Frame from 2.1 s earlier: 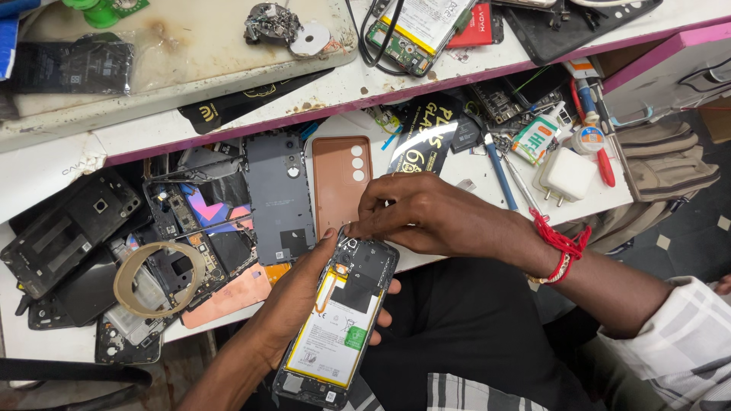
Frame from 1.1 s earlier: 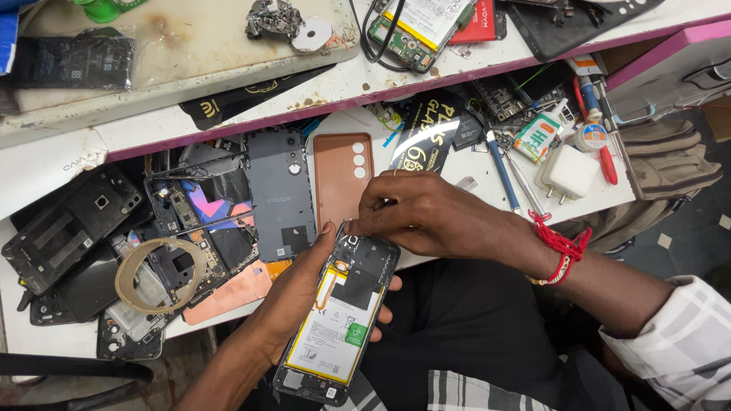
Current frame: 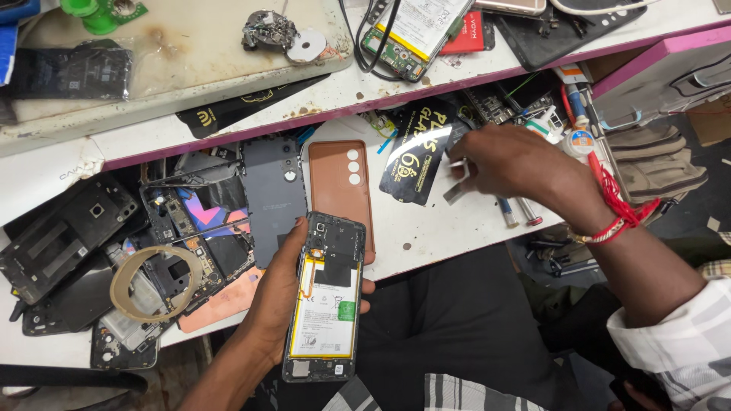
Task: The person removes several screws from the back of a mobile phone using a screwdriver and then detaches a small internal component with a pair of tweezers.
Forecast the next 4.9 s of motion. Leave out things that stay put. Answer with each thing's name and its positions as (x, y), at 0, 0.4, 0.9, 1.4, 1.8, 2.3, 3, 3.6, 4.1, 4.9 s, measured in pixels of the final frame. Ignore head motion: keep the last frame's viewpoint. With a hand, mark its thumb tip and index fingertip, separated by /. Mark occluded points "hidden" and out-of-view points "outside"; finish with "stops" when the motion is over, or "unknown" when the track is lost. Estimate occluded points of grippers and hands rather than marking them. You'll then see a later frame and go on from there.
opened phone with exposed battery: (326, 298) (327, 297) (329, 299) (346, 302) (354, 315) (356, 314) (355, 327) (351, 322) (352, 324) (356, 338)
metal tweezers: (459, 163) (455, 173) (446, 236) (464, 202) (400, 223) (399, 225) (406, 225) (405, 235) (405, 233) (402, 222)
small flat grey metal piece: (456, 192) (448, 196) (434, 206) (416, 218) (360, 241) (358, 238) (359, 245) (355, 242) (354, 247) (367, 253)
left hand: (300, 219)/(358, 242) (298, 218)/(360, 237) (297, 220)/(361, 237) (326, 243)/(387, 252) (343, 255)/(384, 258) (348, 254)/(382, 262) (356, 256)/(390, 275) (349, 264)/(375, 273) (353, 265)/(376, 280) (364, 274)/(383, 288)
right hand: (459, 193)/(456, 172) (452, 201)/(448, 177) (458, 266)/(437, 226) (423, 228)/(422, 221) (373, 241)/(367, 227) (374, 242)/(365, 229) (374, 244)/(360, 240) (376, 243)/(364, 234) (378, 249)/(362, 237) (374, 242)/(360, 246)

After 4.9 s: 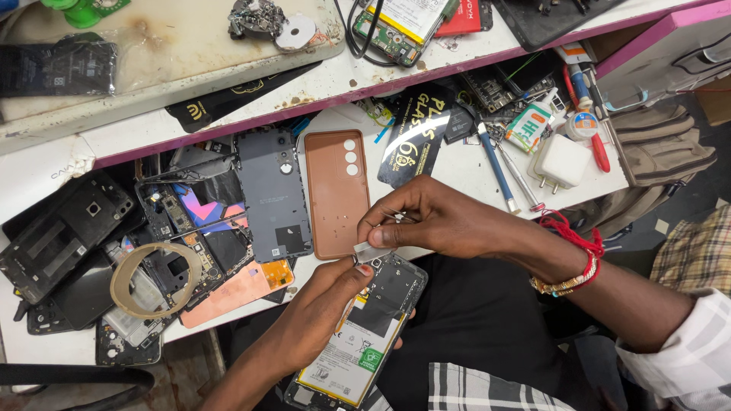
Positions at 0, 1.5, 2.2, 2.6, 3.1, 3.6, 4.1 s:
opened phone with exposed battery: (358, 335) (353, 338) (366, 363) (359, 348) (360, 330) (360, 324) (364, 324)
metal tweezers: (402, 216) (423, 165) (466, 166) (466, 157) (459, 134) (390, 137) (409, 126)
small flat grey metal piece: (365, 250) (386, 180) (446, 192) (453, 192) stops
left hand: (364, 270)/(385, 283) (386, 299)/(376, 294) (405, 339)/(383, 335) (402, 326)/(376, 301) (395, 305)/(389, 290) (395, 302)/(378, 297) (395, 306)/(382, 296)
right hand: (374, 237)/(360, 241) (394, 181)/(382, 177) (460, 201)/(472, 190) (451, 176)/(459, 164) (434, 136)/(443, 134) (391, 143)/(382, 127) (384, 133)/(386, 134)

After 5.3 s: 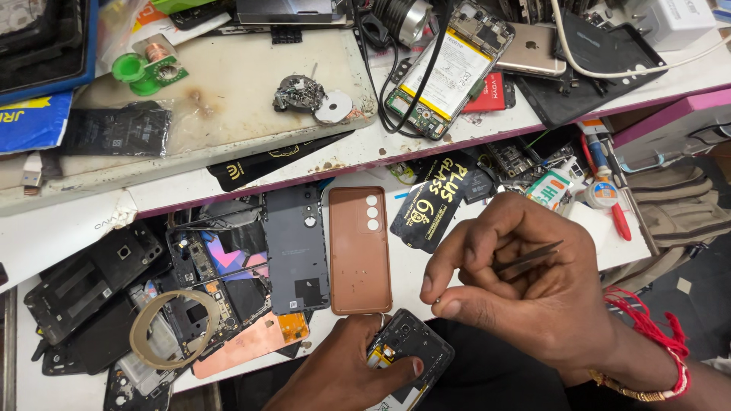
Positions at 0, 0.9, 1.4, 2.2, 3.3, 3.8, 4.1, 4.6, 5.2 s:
opened phone with exposed battery: (395, 374) (414, 387) (416, 392) (418, 385) (417, 396) (415, 401) (417, 410) outside (401, 391)
metal tweezers: (528, 258) (515, 236) (485, 212) (504, 166) (358, 233) (407, 174) (402, 226) (395, 248) (406, 235)
left hand: (418, 370)/(400, 310) (423, 403)/(393, 351) outside/(391, 367) (411, 410)/(406, 396) outside/(399, 402) outside/(399, 404) outside/(397, 385) outside/(401, 387) (422, 386)/(403, 383)
right hand: (444, 303)/(485, 268) (450, 272)/(481, 238) (433, 228)/(449, 212) (467, 157)/(479, 153) (387, 239)/(379, 223) (417, 182)/(415, 168) (391, 230)/(401, 225) (390, 252)/(409, 261) (391, 243)/(417, 249)

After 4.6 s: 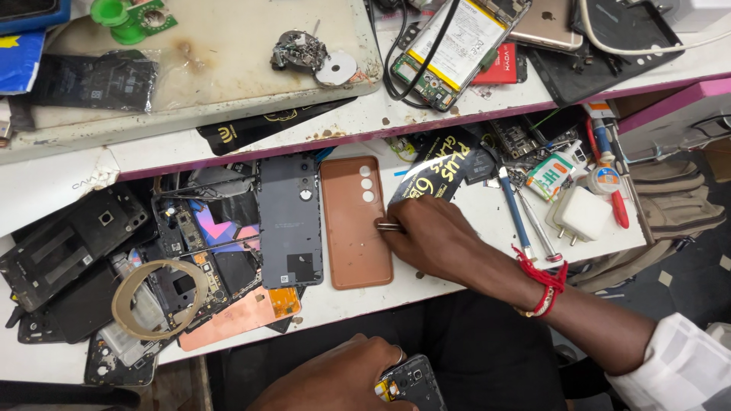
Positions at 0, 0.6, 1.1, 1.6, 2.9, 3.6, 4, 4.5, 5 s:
opened phone with exposed battery: (410, 388) (393, 368) (388, 350) (378, 326) (370, 308) (367, 306) (362, 309) (359, 310) (358, 276)
metal tweezers: (389, 226) (400, 212) (415, 169) (473, 200) (476, 165) (474, 207) (452, 188) (460, 207) (460, 207)
silver screwdriver with red cap: (537, 224) (537, 224) (537, 224) (537, 224) (537, 224) (537, 224) (537, 224) (537, 224) (562, 226)
left hand: outside/(391, 364) (415, 363)/(394, 360) (411, 327)/(408, 321) (391, 303)/(386, 285) (379, 278)/(376, 266) (375, 278)/(371, 270) (367, 274)/(366, 268) (368, 275)/(368, 265) (341, 247)/(340, 235)
right hand: (386, 228)/(405, 238) (387, 219)/(414, 227) (409, 178)/(407, 173) (478, 203)/(466, 180) (466, 171)/(480, 133) (455, 193)/(464, 170) (464, 205)/(463, 188) (544, 183)/(551, 180) (543, 217)/(545, 214)

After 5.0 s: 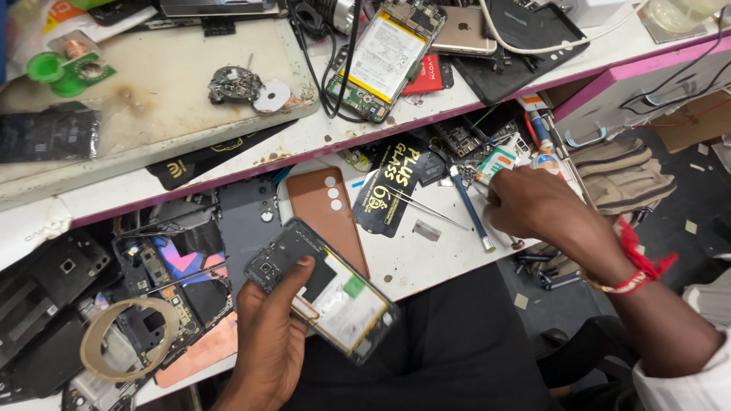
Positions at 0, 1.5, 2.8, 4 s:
opened phone with exposed battery: (323, 292) (323, 341) (299, 345) (312, 347)
silver screwdriver with red cap: (498, 217) (424, 201) (387, 255) (360, 267)
left hand: (302, 266)/(302, 255) (320, 309)/(334, 298) (297, 309)/(320, 280) (319, 308)/(334, 290)
right hand: (496, 211)/(499, 207) (415, 210)/(423, 199) (395, 248)/(396, 242) (360, 258)/(365, 239)

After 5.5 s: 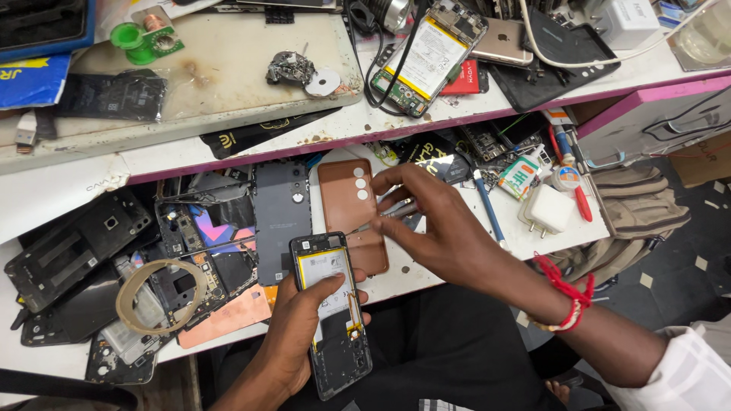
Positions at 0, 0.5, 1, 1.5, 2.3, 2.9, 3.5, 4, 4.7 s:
silver screwdriver with red cap: (388, 215) (389, 213) (390, 217) (390, 215) (390, 217) (394, 215) (392, 218) (398, 221) (381, 234)
left hand: (338, 276)/(349, 266) (337, 275)/(348, 265) (338, 276)/(349, 263) (339, 276)/(352, 267) (339, 275)/(350, 267) (343, 277)/(355, 268) (341, 273)/(352, 267) (348, 276)/(360, 266) (351, 274)/(364, 266)
right hand: (375, 223)/(378, 191) (378, 222)/(390, 208) (381, 220)/(389, 212) (381, 216)/(391, 208) (383, 224)/(389, 209) (391, 226)/(389, 199) (385, 231)/(389, 203) (385, 229)/(391, 215) (382, 242)/(380, 220)

